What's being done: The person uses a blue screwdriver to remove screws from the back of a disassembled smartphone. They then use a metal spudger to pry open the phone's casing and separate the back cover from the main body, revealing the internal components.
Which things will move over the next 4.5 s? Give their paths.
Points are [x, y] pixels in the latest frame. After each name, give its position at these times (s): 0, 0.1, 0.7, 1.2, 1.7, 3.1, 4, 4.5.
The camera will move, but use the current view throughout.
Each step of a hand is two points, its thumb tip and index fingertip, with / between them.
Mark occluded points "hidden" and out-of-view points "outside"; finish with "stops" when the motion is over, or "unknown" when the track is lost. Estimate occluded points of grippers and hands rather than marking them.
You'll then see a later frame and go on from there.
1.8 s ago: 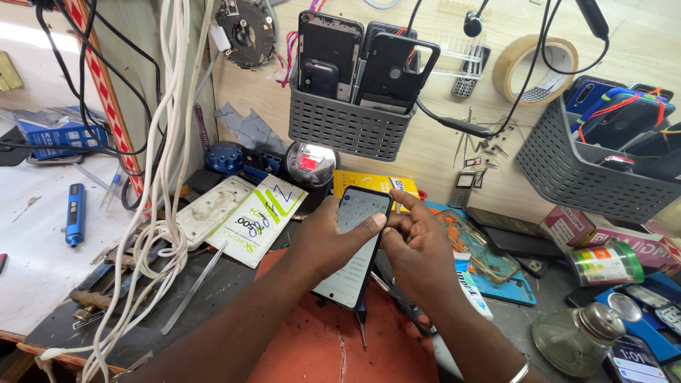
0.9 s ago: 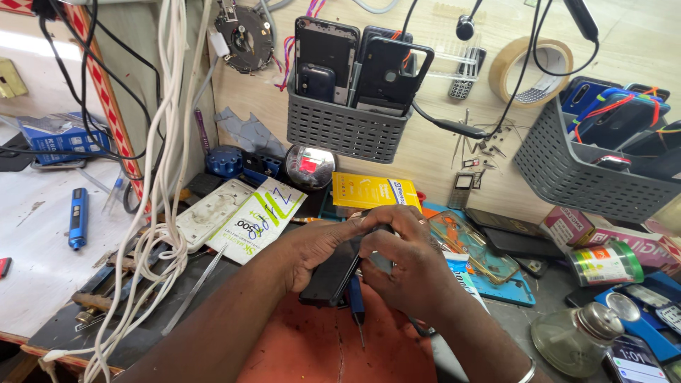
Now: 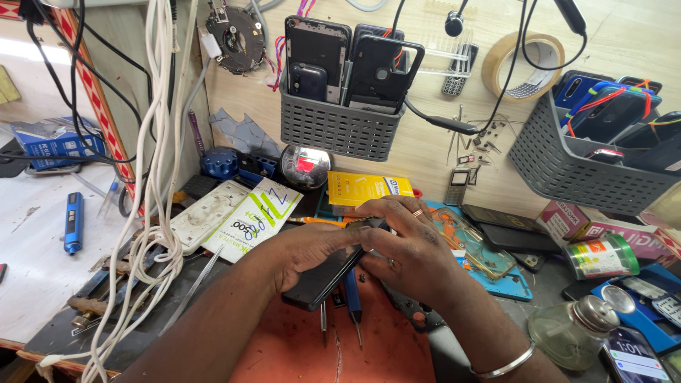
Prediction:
black smartphone with exposed battery: [332, 266] [331, 267] [343, 258] [351, 183] [332, 196] [363, 224] [362, 229] [363, 236]
left hand: [369, 231]/[366, 253] [368, 232]/[368, 255] [367, 224]/[367, 267] [292, 155]/[352, 207] [354, 210]/[355, 202] [375, 255]/[374, 232] [370, 254]/[364, 240] [362, 251]/[364, 240]
right hand: [360, 264]/[355, 241] [360, 264]/[360, 244] [369, 254]/[390, 224] [388, 213]/[394, 215] [366, 236]/[378, 234] [384, 222]/[394, 225] [379, 236]/[402, 224] [371, 241]/[407, 231]

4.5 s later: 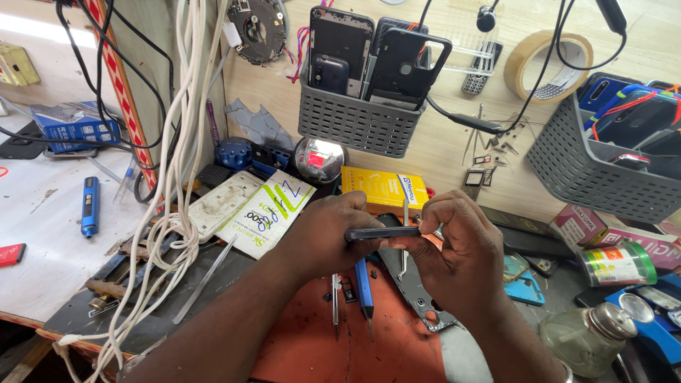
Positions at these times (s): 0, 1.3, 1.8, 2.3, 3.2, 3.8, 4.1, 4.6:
black smartphone with exposed battery: [381, 233] [391, 199] [387, 207] [387, 207] [383, 224] [382, 198] [381, 191] [383, 222]
left hand: [378, 248]/[380, 237] [367, 204]/[356, 178] [374, 213]/[370, 201] [376, 215]/[373, 202] [392, 235]/[386, 217] [371, 203]/[367, 194] [359, 186]/[365, 186] [384, 228]/[393, 216]
right hand: [391, 239]/[429, 231] [449, 199]/[463, 194] [433, 202]/[448, 201] [427, 209]/[447, 206] [389, 229]/[410, 221] [413, 203]/[463, 173] [397, 213]/[413, 195] [407, 217]/[410, 208]

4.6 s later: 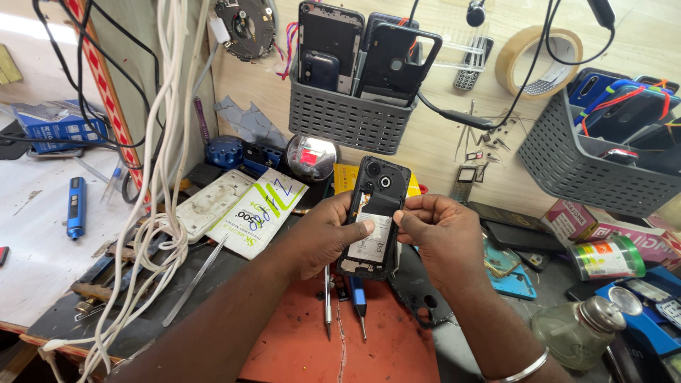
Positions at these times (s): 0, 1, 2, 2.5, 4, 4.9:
black smartphone with exposed battery: [375, 218] [365, 235] [347, 220] [344, 223] [324, 201] [327, 199]
left hand: [375, 224]/[384, 212] [346, 182]/[387, 207] [325, 174]/[363, 184] [328, 164]/[339, 178] [322, 175]/[311, 175] [315, 170]/[331, 181]
right hand: [399, 212]/[401, 204] [383, 226]/[392, 220] [372, 240]/[398, 175] [367, 233]/[359, 221] [360, 232]/[377, 226] [365, 228]/[380, 223]

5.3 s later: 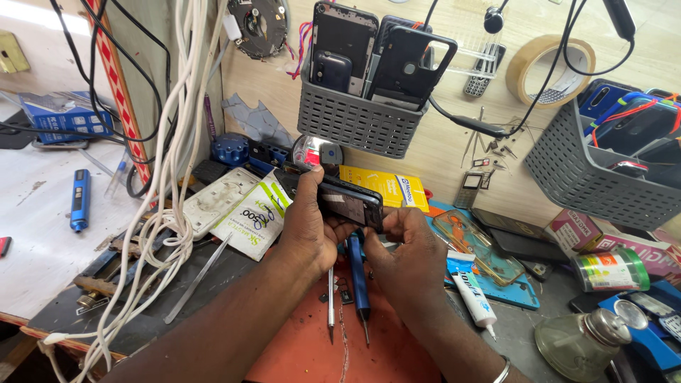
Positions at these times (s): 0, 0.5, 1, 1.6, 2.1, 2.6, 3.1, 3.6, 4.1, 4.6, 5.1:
black smartphone with exposed battery: [332, 198] [330, 196] [338, 194] [356, 211] [365, 211] [370, 212] [397, 189] [409, 211] [409, 210] [411, 214] [408, 217]
left hand: [318, 169]/[337, 178] [309, 168]/[334, 175] [306, 165]/[345, 177] [373, 199]/[361, 165] [377, 203]/[367, 167] [370, 187]/[362, 173] [367, 215]/[358, 208] [360, 198]/[344, 199] [355, 195]/[345, 205] [358, 193]/[351, 199] [359, 195]/[345, 196]
right hand: [368, 229]/[388, 226] [367, 223]/[385, 226] [365, 220]/[380, 234] [378, 228]/[364, 213] [388, 225]/[362, 213] [392, 222]/[368, 215] [404, 224]/[394, 199] [380, 241]/[376, 233] stops

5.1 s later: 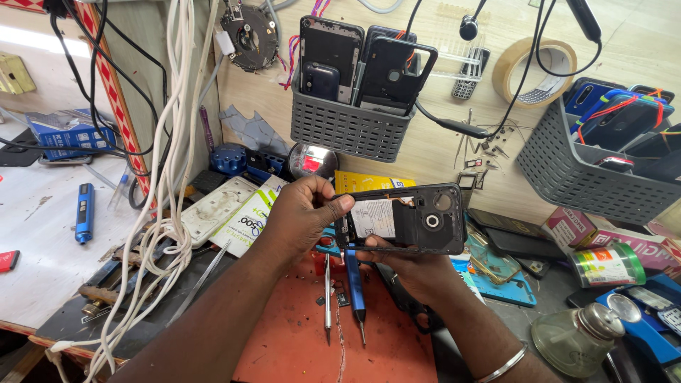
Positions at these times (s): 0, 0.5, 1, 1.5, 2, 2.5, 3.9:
black smartphone with exposed battery: [401, 220] [400, 221] [398, 217] [398, 219] [399, 218] [396, 218] [335, 265]
left hand: [352, 201]/[338, 203] [351, 212]/[343, 209] [358, 211]/[333, 211] [357, 217]/[336, 218] [360, 217]/[337, 219] [359, 218]/[345, 221] [328, 249]/[302, 275]
right hand: [377, 250]/[372, 241] [373, 250]/[369, 238] [373, 251]/[369, 234] [374, 252]/[369, 235] [377, 251]/[369, 234] [378, 253]/[370, 236] [346, 298]/[326, 274]

